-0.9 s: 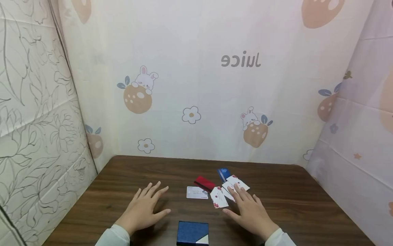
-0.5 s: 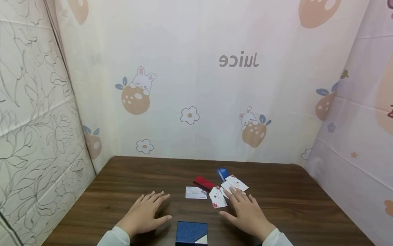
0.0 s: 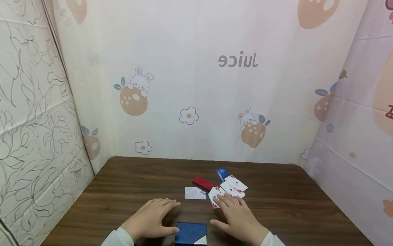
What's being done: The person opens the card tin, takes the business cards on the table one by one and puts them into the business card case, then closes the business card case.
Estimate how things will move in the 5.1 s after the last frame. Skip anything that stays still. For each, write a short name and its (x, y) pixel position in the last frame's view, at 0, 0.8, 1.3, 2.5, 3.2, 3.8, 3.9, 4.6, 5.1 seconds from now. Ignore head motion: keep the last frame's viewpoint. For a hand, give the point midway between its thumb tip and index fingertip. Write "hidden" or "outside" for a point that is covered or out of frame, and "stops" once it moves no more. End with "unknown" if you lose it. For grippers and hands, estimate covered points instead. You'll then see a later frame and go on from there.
blue business card case: (191, 234) (190, 234) (191, 234) (190, 234) (190, 234) (191, 232) (190, 231) (187, 227) (188, 226)
left hand: (185, 219) (189, 237) (191, 238) (190, 234) (187, 232) (188, 219) (188, 214) (186, 203) (185, 203)
right hand: (218, 212) (206, 232) (205, 236) (205, 237) (206, 231) (209, 224) (209, 221) (209, 218) (209, 218)

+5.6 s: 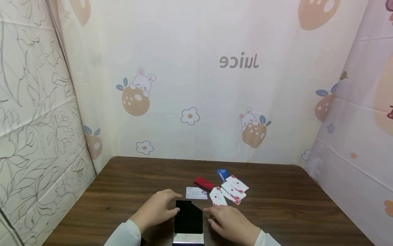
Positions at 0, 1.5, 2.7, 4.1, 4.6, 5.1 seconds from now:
left hand: (186, 206) (186, 226) unknown
right hand: (212, 218) (215, 221) (239, 205) (248, 186) (248, 186) (246, 190)

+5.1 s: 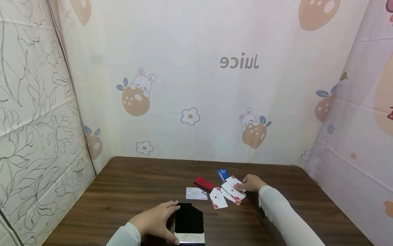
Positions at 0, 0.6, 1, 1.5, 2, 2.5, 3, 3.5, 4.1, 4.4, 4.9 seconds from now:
white business card with red flowers: (235, 183) (235, 183) (235, 182) (236, 181) (237, 181) (238, 180) (237, 179) (226, 183) (207, 197) (200, 204) (192, 210)
right hand: (246, 190) (247, 190) (246, 188) (246, 184) (247, 182) (248, 179) (246, 177) (235, 180) (215, 192) (208, 198) (199, 205)

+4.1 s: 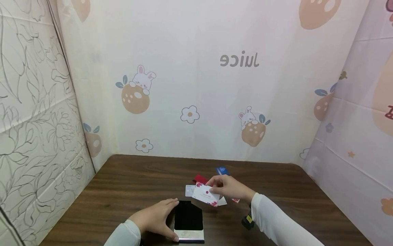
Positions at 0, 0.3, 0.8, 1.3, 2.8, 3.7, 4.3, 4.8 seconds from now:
white business card with red flowers: (206, 195) (200, 201) (192, 208) (190, 213) (189, 224) stops
right hand: (214, 190) (207, 196) (199, 203) (197, 209) (195, 221) (195, 225) (196, 225) (201, 217)

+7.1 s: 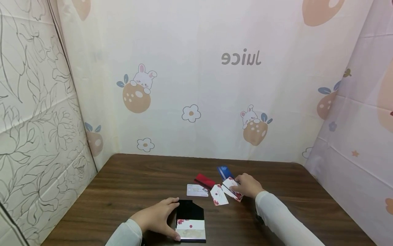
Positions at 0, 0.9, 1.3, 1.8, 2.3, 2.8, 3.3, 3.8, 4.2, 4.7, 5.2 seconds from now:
white business card with red flowers: (232, 186) (233, 185) (233, 185) (232, 185) (230, 184) (216, 188) (201, 202) (192, 214) (192, 218) (192, 221) (190, 221)
right hand: (239, 187) (240, 184) (241, 182) (240, 180) (238, 178) (222, 182) (205, 196) (196, 208) (195, 212) (195, 215) (193, 216)

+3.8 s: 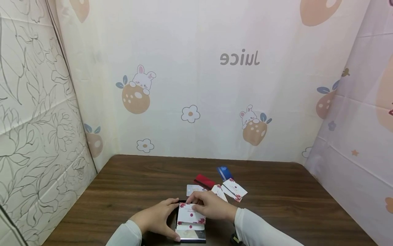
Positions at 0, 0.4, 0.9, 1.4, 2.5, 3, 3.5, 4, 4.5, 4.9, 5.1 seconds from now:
white business card with red flowers: (192, 214) (192, 218) (191, 221) (190, 222) (190, 225) stops
right hand: (195, 208) (195, 212) (194, 216) (193, 216) (193, 223) (193, 225) (192, 226) (193, 227) (198, 218) (213, 209) (218, 206)

